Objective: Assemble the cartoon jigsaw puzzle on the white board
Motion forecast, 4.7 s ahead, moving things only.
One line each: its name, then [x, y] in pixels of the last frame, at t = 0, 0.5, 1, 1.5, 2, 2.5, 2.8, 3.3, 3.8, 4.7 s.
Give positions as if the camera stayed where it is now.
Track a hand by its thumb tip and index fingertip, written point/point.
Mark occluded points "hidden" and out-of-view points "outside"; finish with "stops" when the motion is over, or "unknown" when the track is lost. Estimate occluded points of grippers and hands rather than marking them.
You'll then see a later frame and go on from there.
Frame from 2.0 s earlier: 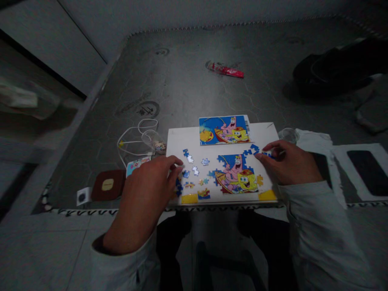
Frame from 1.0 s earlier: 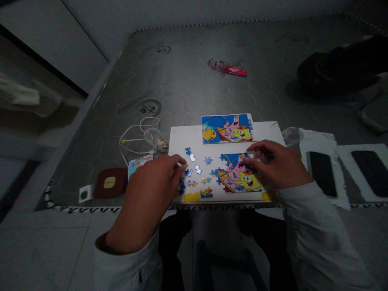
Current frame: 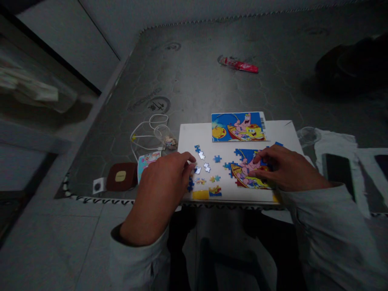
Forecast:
left hand: [192, 165]/[193, 164] [193, 165]/[194, 164] [193, 175]/[194, 174] [193, 180]/[196, 176] [193, 182]/[196, 182] [194, 180]/[198, 179] [180, 176]/[184, 172] [183, 179]/[188, 173] [184, 178]/[186, 174] [203, 180]/[204, 182]

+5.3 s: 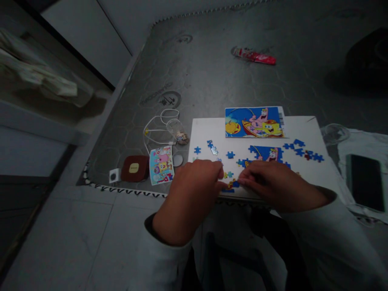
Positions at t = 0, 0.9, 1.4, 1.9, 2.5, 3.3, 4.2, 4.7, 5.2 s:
yellow and blue jigsaw piece: [230, 174] [230, 174] [230, 174] [230, 174] [230, 174] [230, 174] [238, 171] hidden hidden
left hand: [223, 184]/[219, 179] [225, 187]/[222, 184] [226, 188]/[223, 182] [213, 182]/[213, 178] [216, 185]/[218, 182] [219, 177]/[218, 173] [233, 171]/[237, 170] [230, 177]/[231, 173] [233, 188]/[227, 188]
right hand: [241, 180]/[243, 184] [245, 184]/[245, 188] [244, 184]/[245, 187] [248, 174]/[255, 180] [245, 188]/[241, 181] [243, 180]/[243, 178] [242, 175]/[242, 179] stops

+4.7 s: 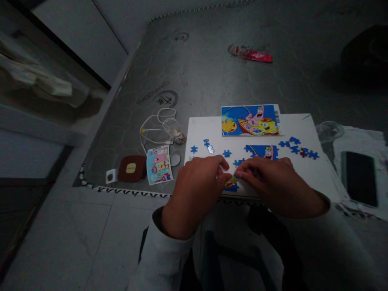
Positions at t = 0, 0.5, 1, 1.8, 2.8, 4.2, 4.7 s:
left hand: [227, 175]/[227, 171] [230, 186]/[224, 187] [227, 182]/[223, 186] [228, 187]/[223, 187] [224, 185]/[221, 184] [225, 184]/[221, 185] [225, 182]/[220, 183]
right hand: [239, 171]/[240, 177] [238, 172]/[238, 176] [236, 174]/[236, 174] [238, 170]/[237, 174] [238, 169]/[238, 171] [238, 181]/[235, 181] [237, 174]/[235, 171]

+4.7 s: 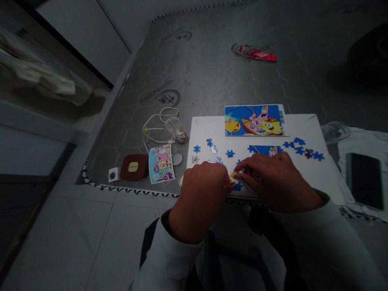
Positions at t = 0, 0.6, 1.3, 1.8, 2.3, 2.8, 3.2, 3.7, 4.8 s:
yellow and blue jigsaw piece: [233, 175] [234, 178] [231, 165] [230, 168] [230, 171] [230, 175] [231, 172] [234, 167] [238, 176]
left hand: [228, 182]/[222, 183] [230, 179]/[223, 180] [225, 174]/[222, 175] [222, 169]/[219, 170] [225, 168]/[224, 171] [225, 174]/[220, 177] [229, 167]/[227, 171] [229, 168]/[228, 170] [230, 173]/[227, 178]
right hand: [240, 174]/[238, 172] [242, 174]/[238, 175] [243, 166]/[238, 165] [238, 166]/[236, 164] [236, 167]/[235, 171] [235, 172]/[238, 175] [235, 174]/[238, 178] [235, 169]/[236, 171] [242, 172]/[242, 177]

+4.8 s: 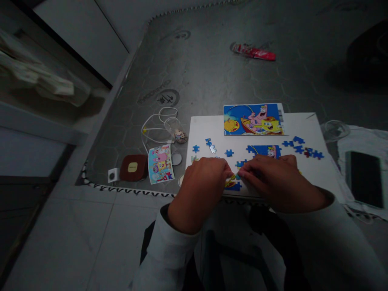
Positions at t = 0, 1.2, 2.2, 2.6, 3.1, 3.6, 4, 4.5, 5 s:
yellow jigsaw piece: [232, 176] [227, 169] stops
left hand: [230, 172]/[226, 177] [228, 186]/[224, 179] [194, 165]/[193, 163] [209, 177]/[208, 169] [210, 176]/[212, 173] [213, 170]/[212, 172] [207, 166]/[207, 166] [192, 179]/[192, 172] [190, 182]/[192, 176]
right hand: [241, 171]/[242, 177] [248, 168]/[247, 170] [240, 175]/[235, 172] [232, 175]/[230, 169] [233, 179]/[236, 171] [233, 184]/[236, 177] [233, 183]/[235, 178] [232, 184]/[235, 179] [232, 183]/[238, 182]

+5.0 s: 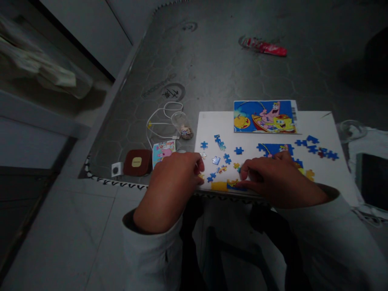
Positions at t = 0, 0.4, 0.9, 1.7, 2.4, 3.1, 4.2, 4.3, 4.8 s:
glossy yellow-green jigsaw piece: [204, 156] [203, 156] [202, 156] [207, 158] [231, 173] stops
left hand: [197, 178]/[199, 172] [204, 165]/[200, 157] [201, 159]/[201, 156] [206, 158]/[208, 155] [227, 169]/[230, 173] [228, 165]/[233, 167] [229, 166]/[232, 168] [228, 166]/[232, 168] [231, 162]/[229, 165]

